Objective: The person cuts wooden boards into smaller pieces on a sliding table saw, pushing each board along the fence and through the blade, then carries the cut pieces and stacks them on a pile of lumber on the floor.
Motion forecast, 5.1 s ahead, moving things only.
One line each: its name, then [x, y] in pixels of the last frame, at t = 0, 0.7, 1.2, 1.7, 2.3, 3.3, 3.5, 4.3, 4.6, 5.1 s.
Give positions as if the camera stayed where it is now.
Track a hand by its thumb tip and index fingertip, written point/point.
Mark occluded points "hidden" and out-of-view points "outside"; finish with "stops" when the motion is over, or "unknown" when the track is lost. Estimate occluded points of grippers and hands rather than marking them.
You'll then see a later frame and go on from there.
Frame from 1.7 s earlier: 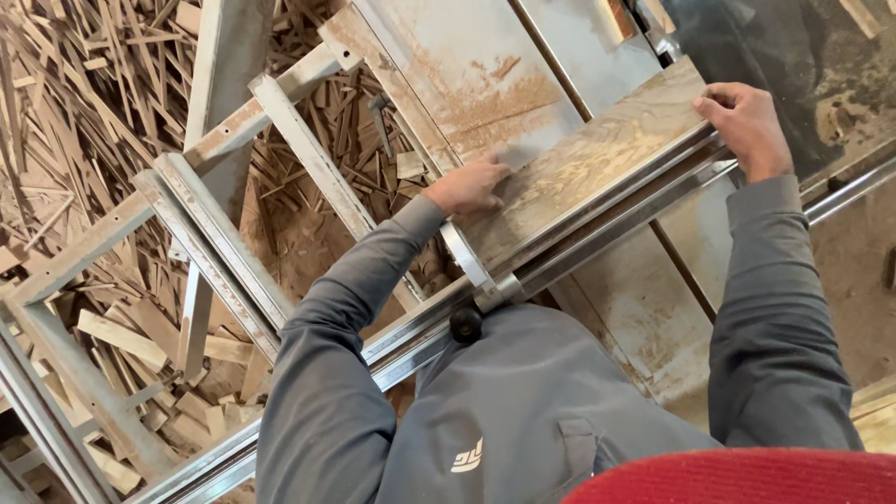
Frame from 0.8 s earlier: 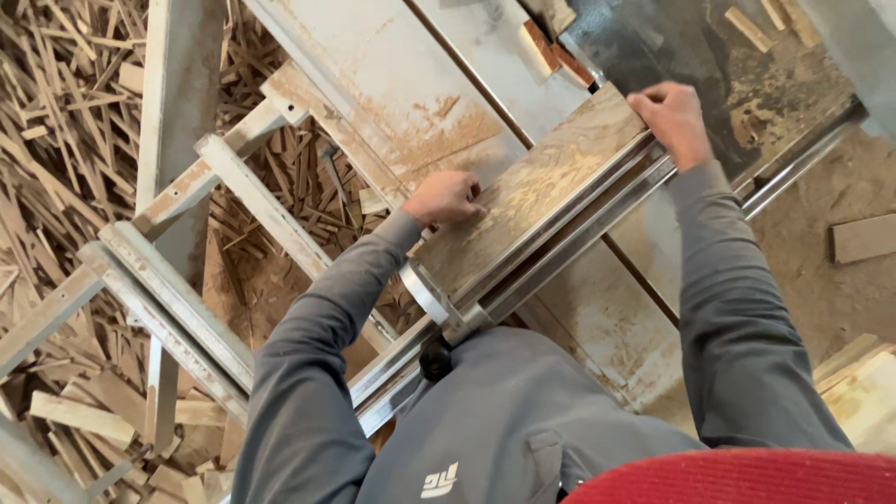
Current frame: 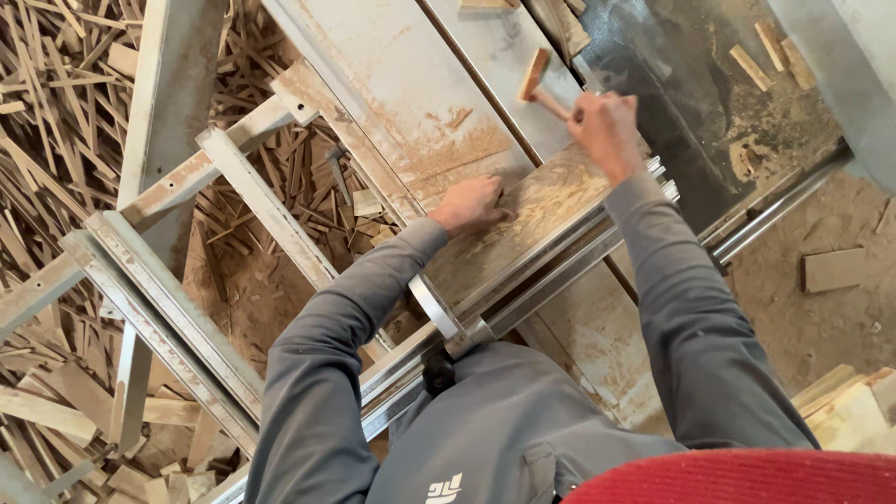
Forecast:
gray-brown wooden board: [532, 224] [513, 229] [516, 253] [537, 234] [534, 237] [550, 248] [579, 275] [638, 341] [661, 313] outside
sliding saw table with fence: [455, 154] [455, 154] [455, 154] [439, 153] [416, 147] [417, 120] [438, 140] [492, 177] [477, 207] [477, 207]
small wood offcut strip: [533, 74] [477, 2] [477, 2] [477, 2] [477, 2] [477, 2] [477, 2] hidden hidden hidden
reddish wood offcut strip: [554, 105] [468, 115] hidden hidden hidden hidden hidden hidden hidden hidden
left hand: [515, 219]/[495, 199] [499, 225]/[484, 198] [509, 238]/[502, 220] [505, 238]/[483, 217] [493, 231]/[471, 211] [513, 235]/[482, 220] [531, 256]/[498, 242] [585, 328]/[590, 314] [659, 340]/[676, 306] outside
right hand: [559, 115]/[567, 107] [477, 113]/[479, 103] [487, 173]/[497, 166] [470, 335]/[475, 327] [470, 331]/[475, 326] [488, 353]/[497, 354] [514, 382]/[524, 380] [567, 453]/[578, 445] outside outside

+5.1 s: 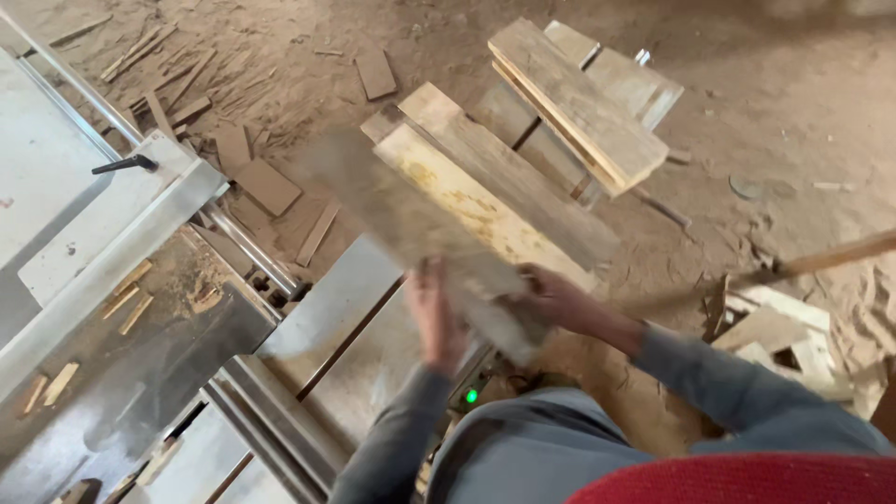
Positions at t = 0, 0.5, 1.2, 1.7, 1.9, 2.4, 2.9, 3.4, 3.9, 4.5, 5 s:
gray-brown wooden board: [420, 241] [569, 84] [535, 116] [535, 116] [535, 116] [535, 116] [535, 116] hidden hidden hidden hidden
yellow wooden board: [483, 210] [483, 210] [466, 216] [465, 171] [504, 159] [510, 161] [491, 184] [203, 418] outside outside outside
left hand: [455, 304]/[436, 256] [466, 260]/[454, 241] [476, 280]/[476, 269] [462, 299]/[464, 292] [450, 302]/[454, 300] [445, 302]/[449, 300] [422, 279]/[417, 260] outside outside outside outside
right hand: [507, 297]/[507, 272] [626, 119]/[636, 108] [517, 306]/[516, 254] [509, 264]/[509, 217] [534, 261]/[536, 211] [540, 262]/[551, 192] [537, 307]/[517, 269] [335, 499]/[243, 450] outside outside outside

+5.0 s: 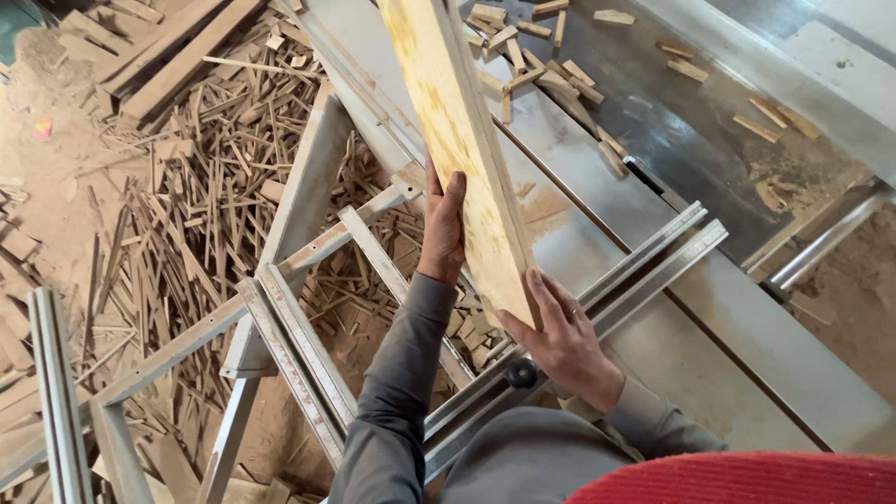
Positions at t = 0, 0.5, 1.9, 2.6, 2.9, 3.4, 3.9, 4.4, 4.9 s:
yellow wooden board: [459, 147] [497, 176] [596, 263] [590, 265] [593, 264] [601, 270] [599, 269] [607, 261] [605, 251]
left hand: [460, 171]/[432, 135] [474, 225]/[469, 174] [559, 256]/[558, 242] [515, 349]/[514, 314] [517, 346]/[513, 315] [506, 342]/[509, 313] [499, 340]/[501, 311] [502, 343]/[503, 318] [510, 344]/[509, 315]
right hand: [520, 327]/[503, 307] [553, 368]/[557, 337] [582, 257]/[582, 249] [585, 258]/[587, 252] [589, 256]/[592, 252] [626, 198]/[635, 190] [625, 172]/[640, 169] [673, 147]/[687, 128] [582, 298]/[580, 288]

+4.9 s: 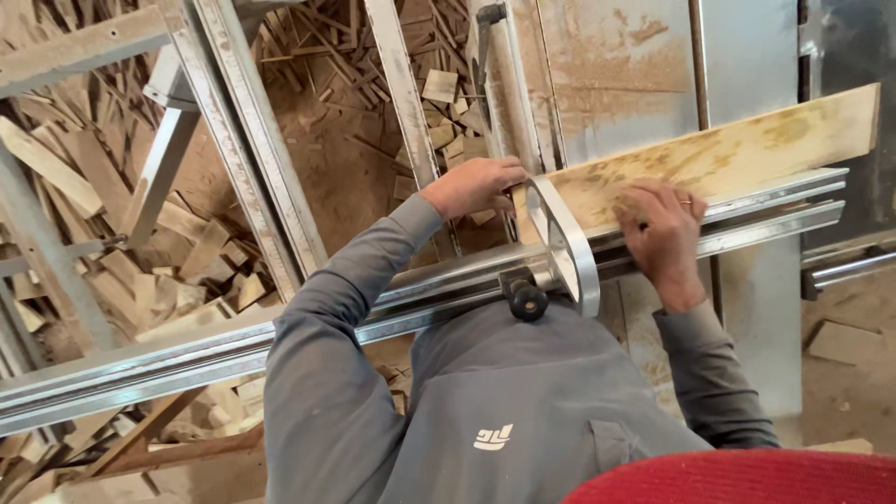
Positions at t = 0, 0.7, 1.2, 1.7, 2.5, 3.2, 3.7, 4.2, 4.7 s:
yellow wooden board: [693, 165] [708, 174] [726, 149] [703, 55] [691, 7] [664, 70] [682, 88] [688, 83] [684, 77]
sliding saw table with fence: [616, 77] [649, 67] [638, 30] outside outside outside outside stops
left hand: [512, 215]/[526, 182] [643, 148]/[649, 126] [638, 146]/[623, 120] [629, 67]/[616, 36] [646, 16]/outside [633, 67]/[630, 42] [648, 88]/[635, 68] [652, 83]/[640, 60] [656, 79]/[644, 55]
right hand: [624, 206]/[630, 193] [608, 238]/[625, 221] [615, 215]/[630, 199] [606, 126]/[615, 107] [610, 74]/[623, 57] outside outside [891, 22]/outside outside

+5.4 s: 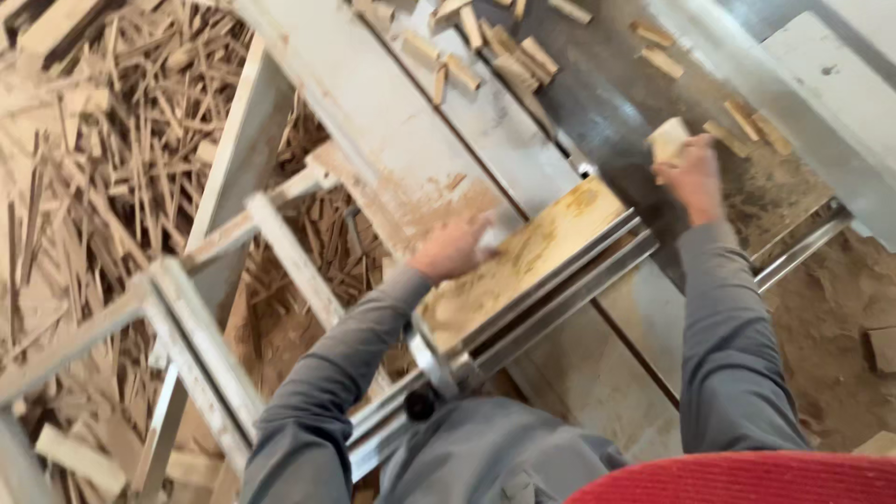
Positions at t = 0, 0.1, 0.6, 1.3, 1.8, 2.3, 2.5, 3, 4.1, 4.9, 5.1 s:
yellow wooden board: [521, 262] [521, 254] [521, 254] [521, 254] [527, 247] [510, 248] [518, 247] [547, 230] [550, 232] [547, 249] [545, 250]
tan square wood block: [672, 165] [695, 174] [650, 390] hidden hidden hidden hidden hidden hidden hidden hidden
pale square wood block: [669, 140] [697, 151] [651, 369] hidden hidden hidden hidden hidden hidden hidden hidden
left hand: [495, 254]/[486, 225] [462, 247]/[450, 218] [379, 373]/[371, 351] [276, 376]/[286, 362] [524, 239]/[514, 212] [522, 248]/[493, 230] [523, 254]/[504, 213] [560, 222]/[555, 216] [486, 262]/[503, 230] [484, 293]/[486, 262] [491, 291]/[480, 270]
right hand: [647, 161]/[687, 130] [683, 160]/[709, 146] [679, 402]/[654, 359] [470, 419]/[468, 411] [530, 426]/[530, 413] [579, 411]/[573, 400] [568, 385]/[563, 374] [571, 321]/[565, 311] [645, 180]/[669, 152] [637, 187]/[635, 182] [641, 189]/[637, 186]

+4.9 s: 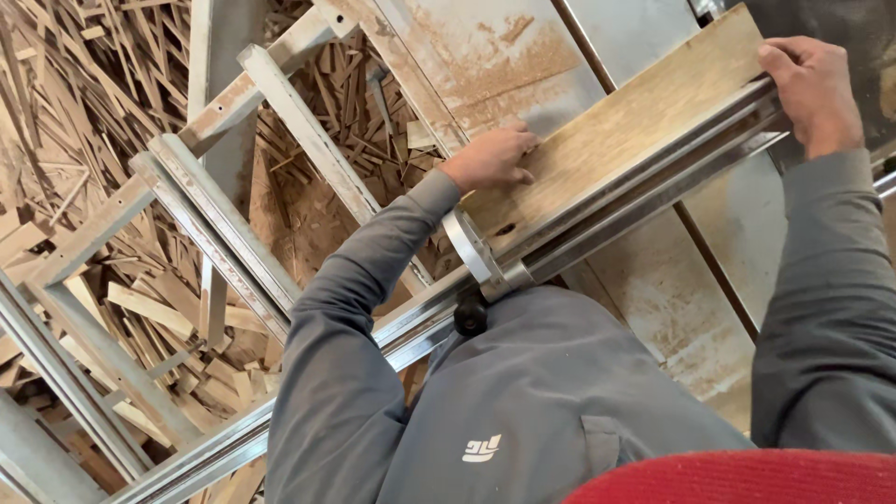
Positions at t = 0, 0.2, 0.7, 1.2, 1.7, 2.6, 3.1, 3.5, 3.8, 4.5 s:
yellow wooden board: [616, 133] [613, 134] [624, 136] [621, 140] [608, 138] [610, 154] [640, 214] [643, 253] [673, 287] outside
sliding saw table with fence: [504, 70] [504, 70] [504, 70] [504, 70] [500, 66] [488, 58] [532, 89] [562, 115] stops
left hand: [531, 184]/[535, 146] [539, 182]/[527, 155] [541, 186]/[534, 155] [545, 179]/[538, 154] [531, 170]/[520, 141] [535, 156]/[524, 127] [563, 199]/[568, 162] [591, 254]/[590, 229] [610, 268]/[637, 261] outside
right hand: [761, 48]/[758, 39] [765, 51]/[759, 44] [766, 39]/[762, 46] [729, 79]/[783, 43] [544, 213]/[555, 212] [547, 217]/[553, 209] [570, 265]/[578, 258] [605, 365]/[616, 347] [649, 432]/[651, 422] outside

